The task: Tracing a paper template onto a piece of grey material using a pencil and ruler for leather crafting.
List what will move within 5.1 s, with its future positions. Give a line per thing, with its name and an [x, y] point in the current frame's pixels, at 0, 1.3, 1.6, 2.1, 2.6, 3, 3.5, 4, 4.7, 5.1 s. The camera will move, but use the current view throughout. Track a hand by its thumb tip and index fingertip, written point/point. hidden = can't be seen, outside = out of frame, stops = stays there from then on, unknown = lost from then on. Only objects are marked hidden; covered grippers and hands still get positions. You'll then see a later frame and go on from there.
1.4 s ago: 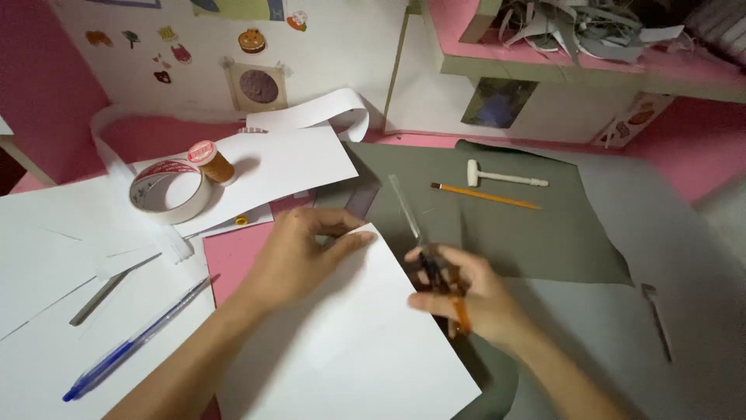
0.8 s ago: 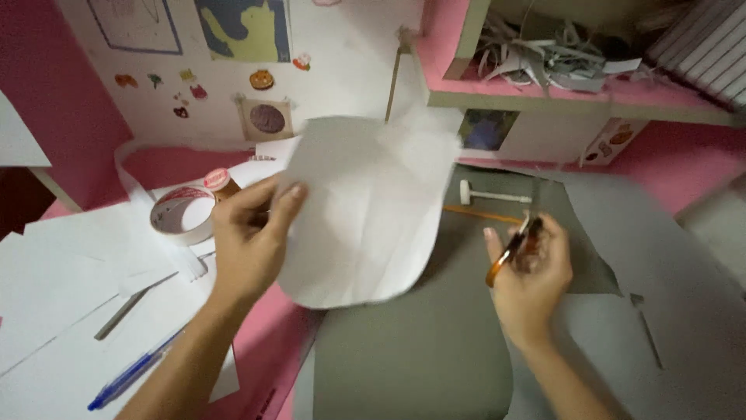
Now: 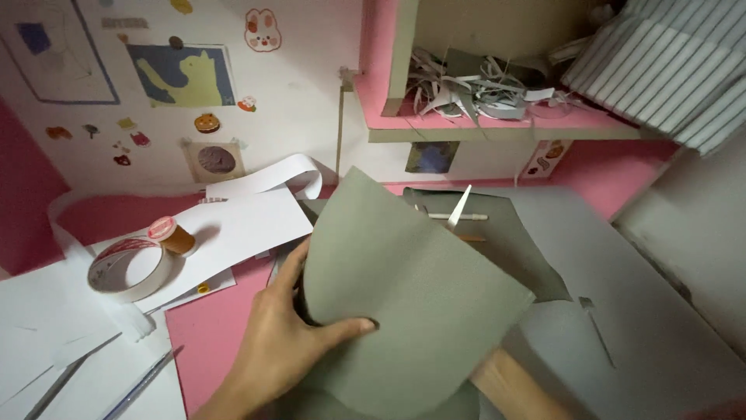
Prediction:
rounded grey piece with white paper backing: [402, 297] [383, 279] [376, 309] [376, 335] [370, 342] stops
orange-handled scissors: [457, 213] [507, 248] [482, 249] [446, 269] [421, 280] [420, 285] [393, 353] [394, 262] [371, 292] [391, 257]
left hand: [371, 327]/[325, 232] [335, 346]/[338, 321] [331, 302]/[327, 296] [355, 299]/[357, 268] [381, 394]/[366, 289] outside/[380, 318] outside/[382, 297] outside/[381, 289] stops
right hand: [490, 293]/[447, 278] [446, 254]/[473, 234] [432, 273]/[452, 243] [434, 278]/[411, 234] [417, 287]/[387, 252] [407, 297]/[382, 260] [364, 369]/[367, 278] [368, 275]/[389, 223] [346, 323]/[350, 250] [369, 272]/[391, 217]

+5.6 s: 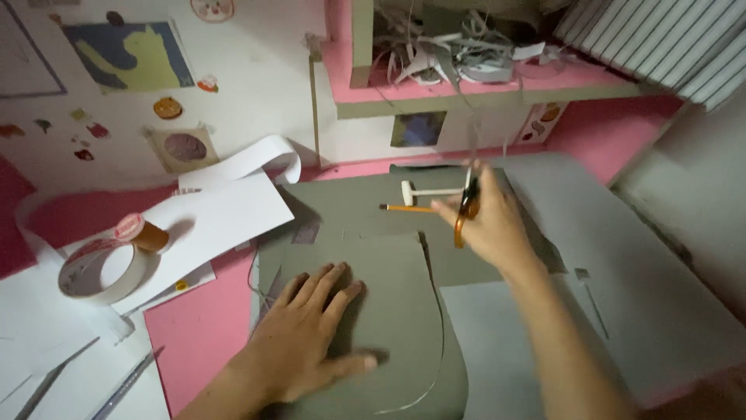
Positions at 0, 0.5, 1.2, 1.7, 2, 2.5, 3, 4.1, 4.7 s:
orange-handled scissors: [470, 190] [458, 201] [446, 212] [444, 218] [430, 230] [447, 231] [443, 232] [365, 262] [369, 259]
left hand: [377, 362]/[358, 284] [431, 254]/[415, 234] [411, 253]/[400, 220] [439, 281]/[414, 237] [456, 327]/[415, 241] [452, 383]/[426, 278] [416, 387]/[438, 335] outside/[389, 387] outside
right hand: [433, 206]/[463, 168] [436, 231]/[454, 223] [418, 239]/[442, 232] [417, 222]/[464, 199] [408, 242]/[425, 194] [421, 260]/[449, 211] [414, 268]/[447, 221] [338, 263]/[343, 213] [346, 257]/[347, 213]

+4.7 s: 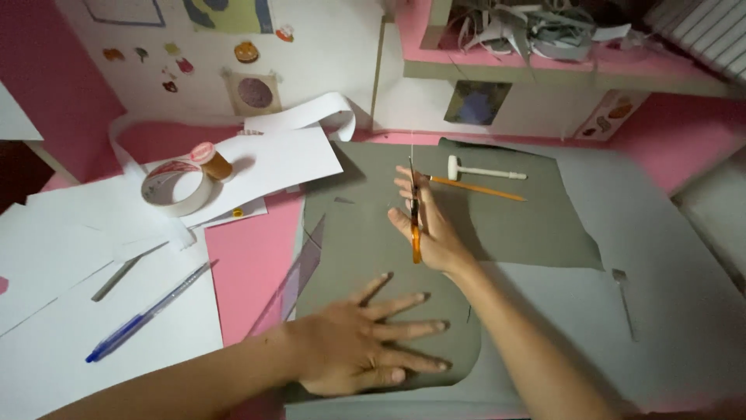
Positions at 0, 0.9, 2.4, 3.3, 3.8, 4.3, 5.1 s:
rounded grey piece with white paper backing: [392, 286] [392, 286] [392, 286] [389, 276] [283, 159] [206, 125] [207, 141]
orange-handled scissors: [414, 210] [440, 194] [435, 197] [554, 250] [543, 239] stops
left hand: [406, 377]/[444, 368] [392, 301]/[370, 213] [442, 372]/[473, 359] [384, 311]/[426, 276] [173, 152]/[186, 150] [100, 124]/[109, 121] [100, 146]/[117, 146]
right hand: [390, 208]/[397, 171] [431, 191]/[427, 160] [423, 190]/[420, 157] [585, 290]/[573, 281] [495, 245]/[488, 212] [439, 228]/[442, 229] [377, 239]/[365, 232]

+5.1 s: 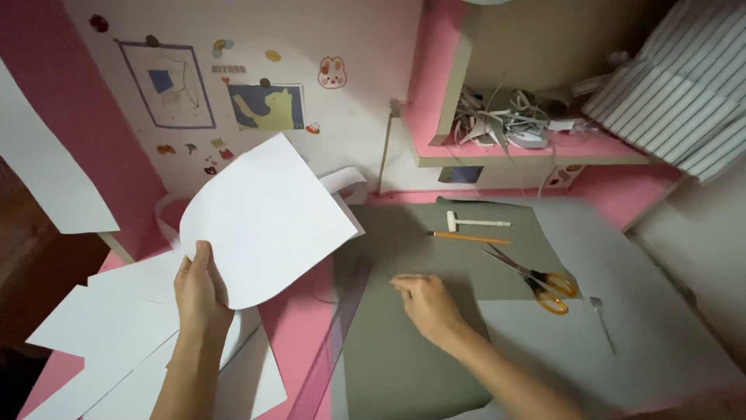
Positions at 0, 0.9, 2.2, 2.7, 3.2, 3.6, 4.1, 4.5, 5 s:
rounded grey piece with white paper backing: [266, 224] [277, 237] [275, 234] [282, 237] [294, 232] [334, 245] [390, 267] [454, 281] [479, 325]
thin grey trimmed strip: [322, 299] hidden [444, 285] [408, 277] hidden hidden hidden hidden hidden
left hand: [200, 242]/[201, 237] [217, 241]/[213, 241] [215, 244]/[214, 230] [221, 248]/[223, 240] [230, 243]/[237, 247] [269, 253]/[270, 255] [315, 260]/[328, 261] [387, 264]/[380, 282] [423, 277]/[426, 252]
right hand: [402, 289]/[390, 284] [350, 301]/[319, 279] [429, 272]/[434, 217] [405, 273]/[392, 237] [418, 274]/[385, 244] [575, 62]/[549, 64] [581, 83]/[565, 83] [577, 129]/[571, 120] [459, 293]/[446, 266]

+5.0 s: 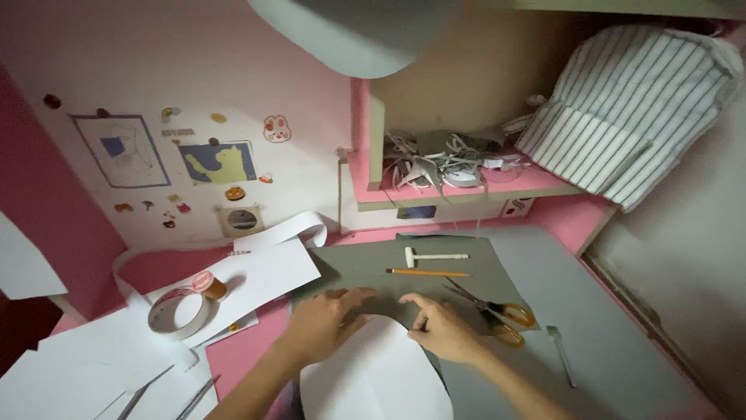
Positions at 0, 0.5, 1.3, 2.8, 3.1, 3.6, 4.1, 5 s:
rounded grey piece with white paper backing: [375, 376] [344, 370] [344, 370] [344, 370] [344, 370] [344, 370] [334, 375] [317, 381]
orange pencil: [428, 273] [428, 273] [428, 273] [428, 273] [428, 273] [430, 273] [427, 263] [420, 298]
translucent purple ruler: hidden [313, 335] [305, 342] [261, 328] [294, 345] [315, 351] [277, 358] [232, 394]
left hand: [369, 319]/[373, 293] [333, 401]/[337, 342] [296, 369]/[305, 333] [238, 351]/[248, 350] [297, 354]/[316, 345] [338, 350]/[329, 342] [284, 354]/[294, 339] [249, 393]/[252, 329]
right hand: [412, 333]/[399, 305] [383, 283]/[380, 276] [383, 277]/[385, 279] [386, 317]/[386, 298] [387, 367]/[408, 305] [446, 282]/[441, 275] [442, 276]/[440, 273] [406, 302]/[398, 301]

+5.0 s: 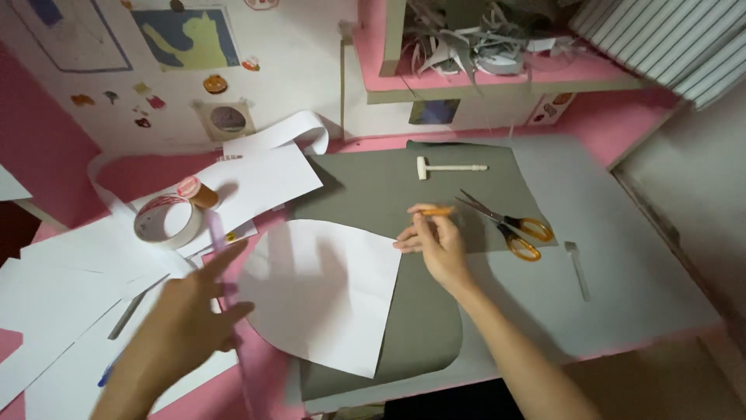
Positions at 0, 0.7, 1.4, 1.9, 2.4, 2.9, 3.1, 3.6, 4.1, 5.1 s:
rounded grey piece with white paper backing: [321, 294] [316, 296] [316, 296] [316, 296] [316, 296] [316, 296] [316, 296] [319, 300] [400, 264] [384, 225]
orange pencil: [434, 212] [471, 200] [466, 186] [461, 187] [459, 186] [418, 244] [390, 267] [387, 260] [481, 230] [495, 287]
translucent purple ruler: [231, 306] [356, 319] [363, 295] [368, 288] [375, 279] [352, 292] [347, 300] [333, 309] [322, 298] [318, 272]
left hand: [245, 307]/[244, 241] [373, 303]/[380, 261] [378, 306]/[364, 267] [364, 332]/[374, 253] [371, 328]/[382, 244] [351, 317]/[368, 245] [353, 322]/[364, 251] [346, 272]/[330, 228] [307, 236]/[277, 196] [322, 230]/[337, 231]
right hand: [418, 216]/[408, 215] [443, 205]/[430, 203] [438, 197]/[426, 202] [434, 198]/[424, 205] [431, 199]/[420, 207] [399, 226]/[391, 235] [368, 262]/[385, 248] [379, 244]/[393, 239] [462, 206]/[480, 209] [453, 239]/[476, 261]

